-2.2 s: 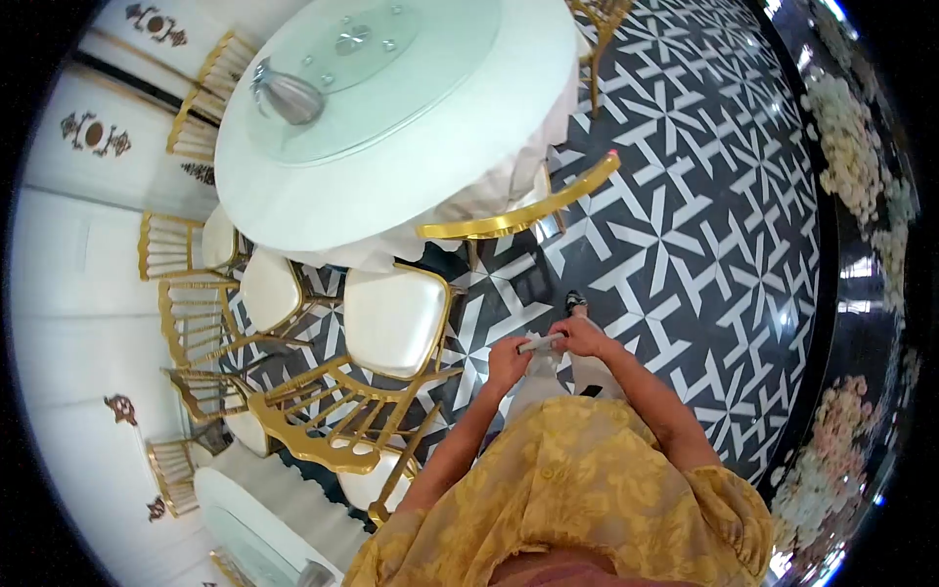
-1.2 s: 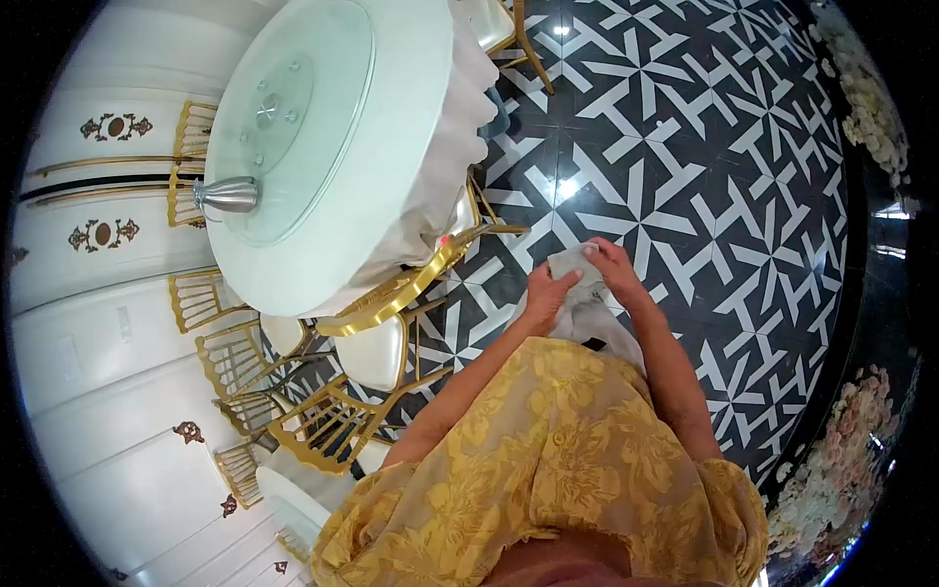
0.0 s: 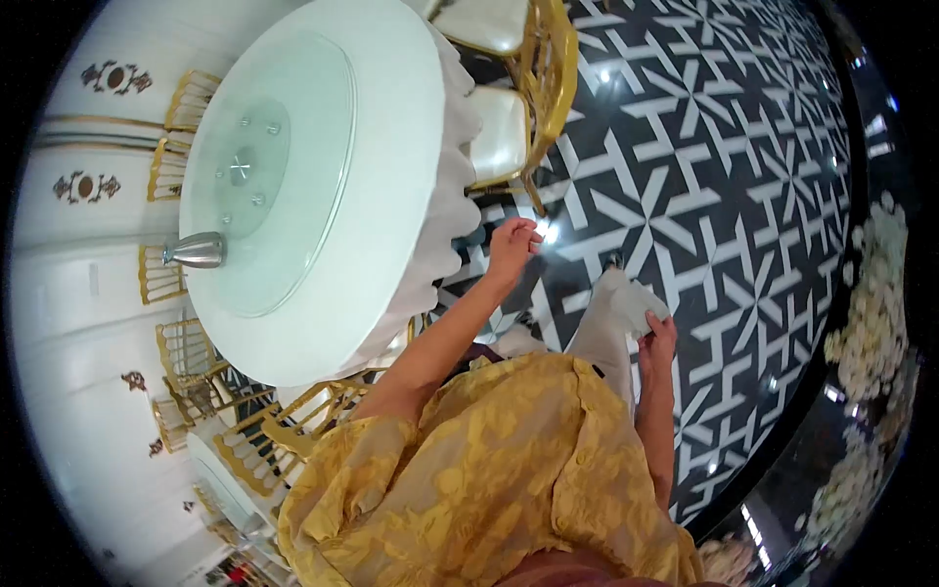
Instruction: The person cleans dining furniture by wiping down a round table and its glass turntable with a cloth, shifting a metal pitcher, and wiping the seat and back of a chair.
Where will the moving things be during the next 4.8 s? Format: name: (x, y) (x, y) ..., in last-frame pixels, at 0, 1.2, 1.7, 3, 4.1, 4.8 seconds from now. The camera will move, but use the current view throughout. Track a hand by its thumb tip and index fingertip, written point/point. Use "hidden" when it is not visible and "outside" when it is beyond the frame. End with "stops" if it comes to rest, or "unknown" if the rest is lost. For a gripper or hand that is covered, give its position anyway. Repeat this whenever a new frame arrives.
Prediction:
grey cleaning cloth: (637, 305) (658, 91) (627, 34) (412, 96) (356, 91) (369, 141)
gold chair with white seat: (516, 129) (516, 105) (552, 159) (601, 241) stops
left hand: (529, 227)/(536, 226) (584, 71)/(557, 84) (628, 190)/(598, 188) (679, 254)/(664, 258) (575, 94)/(565, 108) (395, 135)/(377, 143)
right hand: (647, 312)/(649, 301) (661, 82)/(654, 81) (625, 26)/(620, 30) (424, 100)/(409, 104) (373, 84)/(362, 95) (385, 90)/(374, 99)

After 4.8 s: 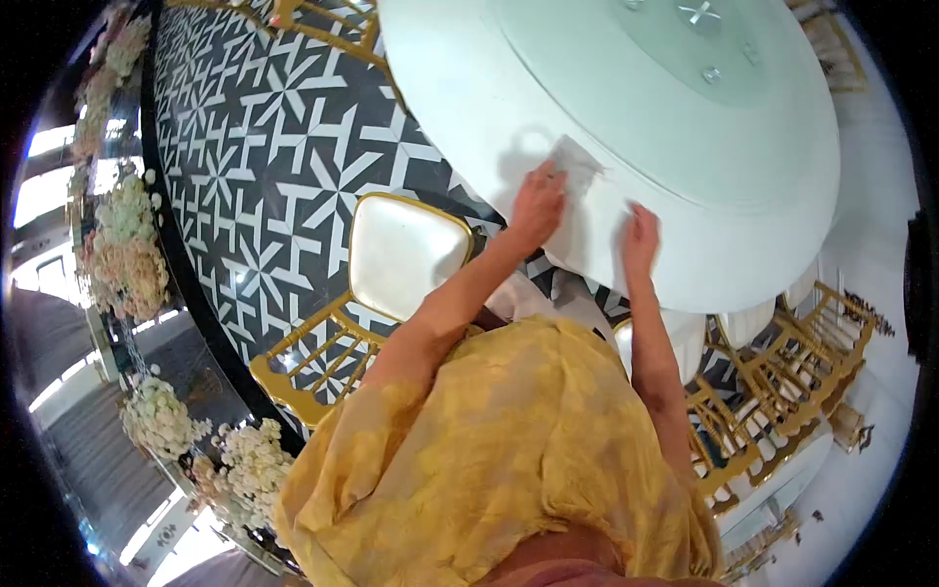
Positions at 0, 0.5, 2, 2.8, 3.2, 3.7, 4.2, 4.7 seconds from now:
grey cleaning cloth: (575, 166) (569, 158) (466, 125) (595, 230) (760, 281) (718, 209) (802, 230) (819, 230)
left hand: (560, 197)/(564, 174) (565, 176)/(568, 162) (464, 135)/(464, 127) (570, 149)/(546, 124) (582, 142)/(545, 123) (578, 141)/(542, 123) stops
right hand: (633, 220)/(633, 203) (657, 258)/(663, 246) (677, 280)/(678, 272) (591, 242)/(591, 226) (754, 285)/(761, 276) (717, 233)/(716, 216) (792, 241)/(799, 229) (813, 236)/(818, 226)

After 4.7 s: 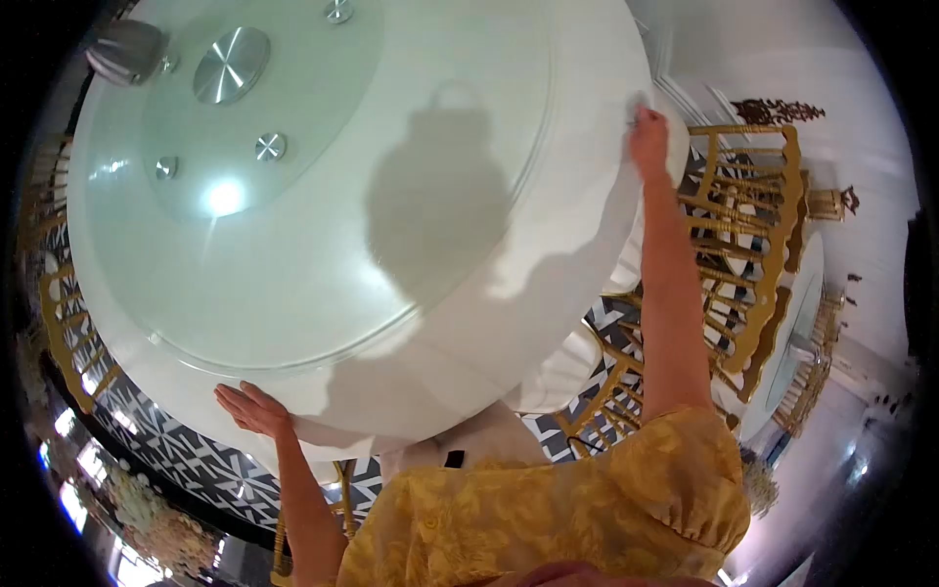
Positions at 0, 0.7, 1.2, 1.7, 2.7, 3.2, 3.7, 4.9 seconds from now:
grey cleaning cloth: (638, 112) (528, 253) (275, 271) (432, 214) (460, 143) (207, 291) (371, 170) (347, 291)
round glass turntable: (286, 139) (286, 139) (286, 139) (286, 139) (286, 139) (286, 139) (259, 135) (241, 157)
right hand: (635, 128)/(634, 107) (551, 258)/(541, 247) (296, 273)/(286, 259) (455, 214)/(445, 201) (463, 139)/(463, 112) (239, 286)/(213, 261) (401, 182)/(401, 138) (359, 316)/(351, 277)

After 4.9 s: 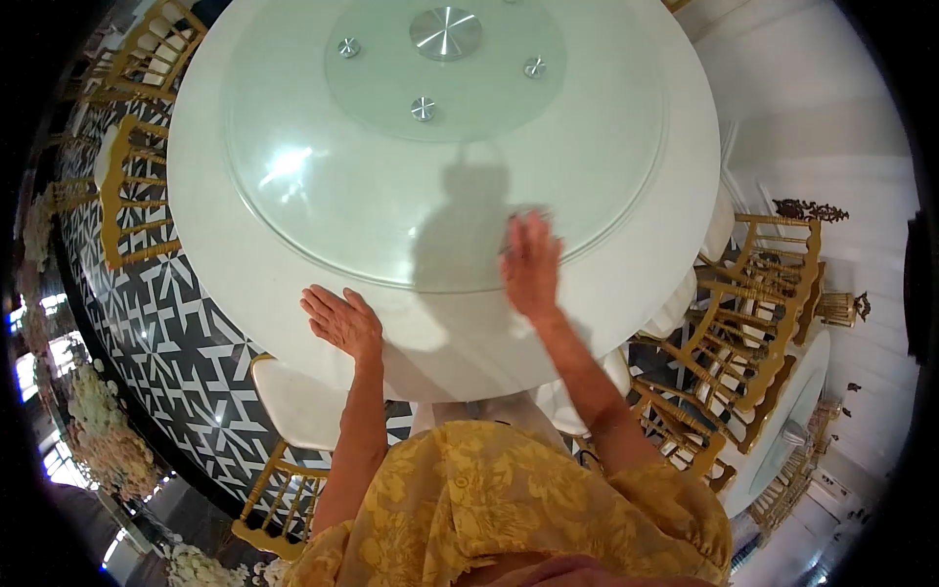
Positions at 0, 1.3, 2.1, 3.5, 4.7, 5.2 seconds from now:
grey cleaning cloth: (528, 223) (405, 204) (406, 253) (449, 210) (449, 210) (376, 211)
steel pitcher: outside outside outside (562, 127) (442, 103) (442, 103)
round glass turntable: (445, 103) (444, 92) (443, 95) (400, 126) stops
right hand: (503, 259)/(519, 222) (402, 253)/(396, 212) (404, 297)/(396, 254) (610, 122)/(616, 146) (448, 110)/(461, 107) (376, 240)/(364, 206)

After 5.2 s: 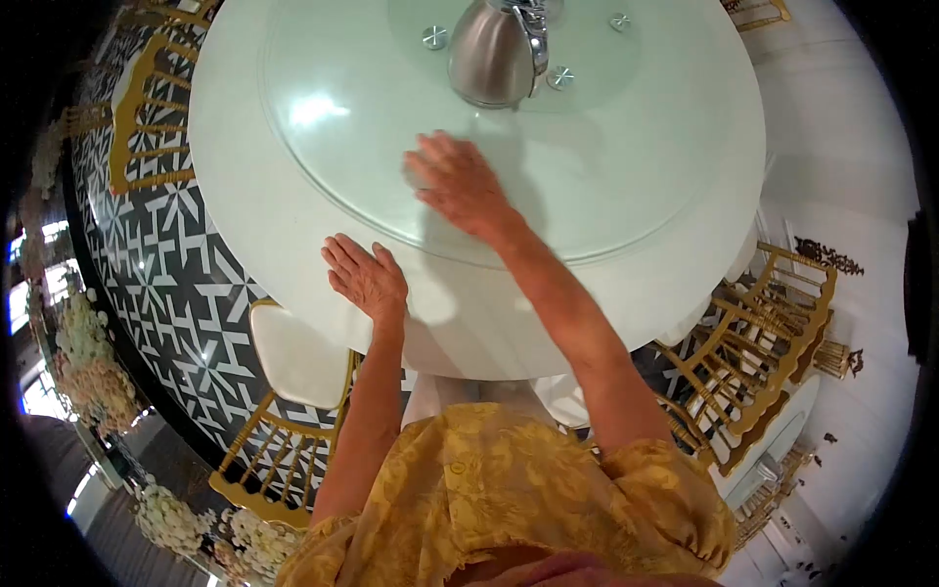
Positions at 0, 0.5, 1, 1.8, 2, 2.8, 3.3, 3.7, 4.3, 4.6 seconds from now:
grey cleaning cloth: (425, 164) (597, 147) (606, 162) (622, 191) (650, 201) (585, 224) (595, 279) (558, 284) (530, 297) (505, 322)
round glass turntable: (496, 88) (496, 88) (514, 111) (510, 121) (494, 139) stops
right hand: (421, 196)/(415, 157) (576, 162)/(600, 132) (588, 180)/(602, 151) (605, 204)/(628, 178) (634, 204)/(663, 185) (561, 240)/(590, 213) (569, 304)/(581, 275) (541, 312)/(544, 288) (560, 313)/(544, 299) (513, 338)/(501, 331)

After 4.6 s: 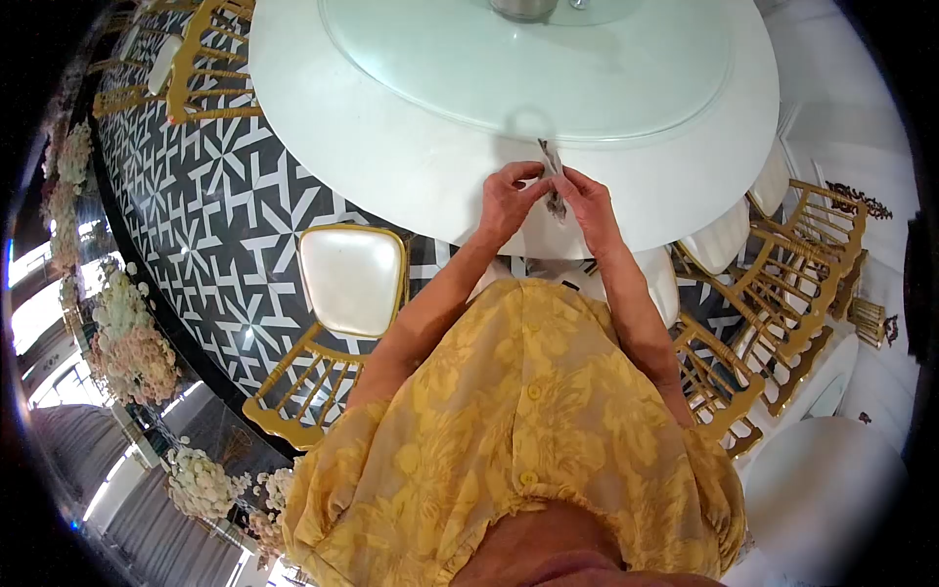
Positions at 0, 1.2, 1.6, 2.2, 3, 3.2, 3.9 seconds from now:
grey cleaning cloth: (553, 179) (548, 191) (566, 170) (551, 191) (561, 188) (564, 197) (504, 172)
left hand: (550, 184)/(540, 169) (507, 186)/(511, 184) (523, 189)/(521, 188) (521, 178)/(528, 167) (530, 176)/(532, 164) (534, 176)/(534, 162) (489, 219)/(488, 213)
right hand: (562, 174)/(550, 175) (594, 177)/(586, 173) (599, 155)/(589, 146) (574, 163)/(569, 153) (573, 162)/(562, 153) (569, 164)/(558, 158) (566, 206)/(558, 198)

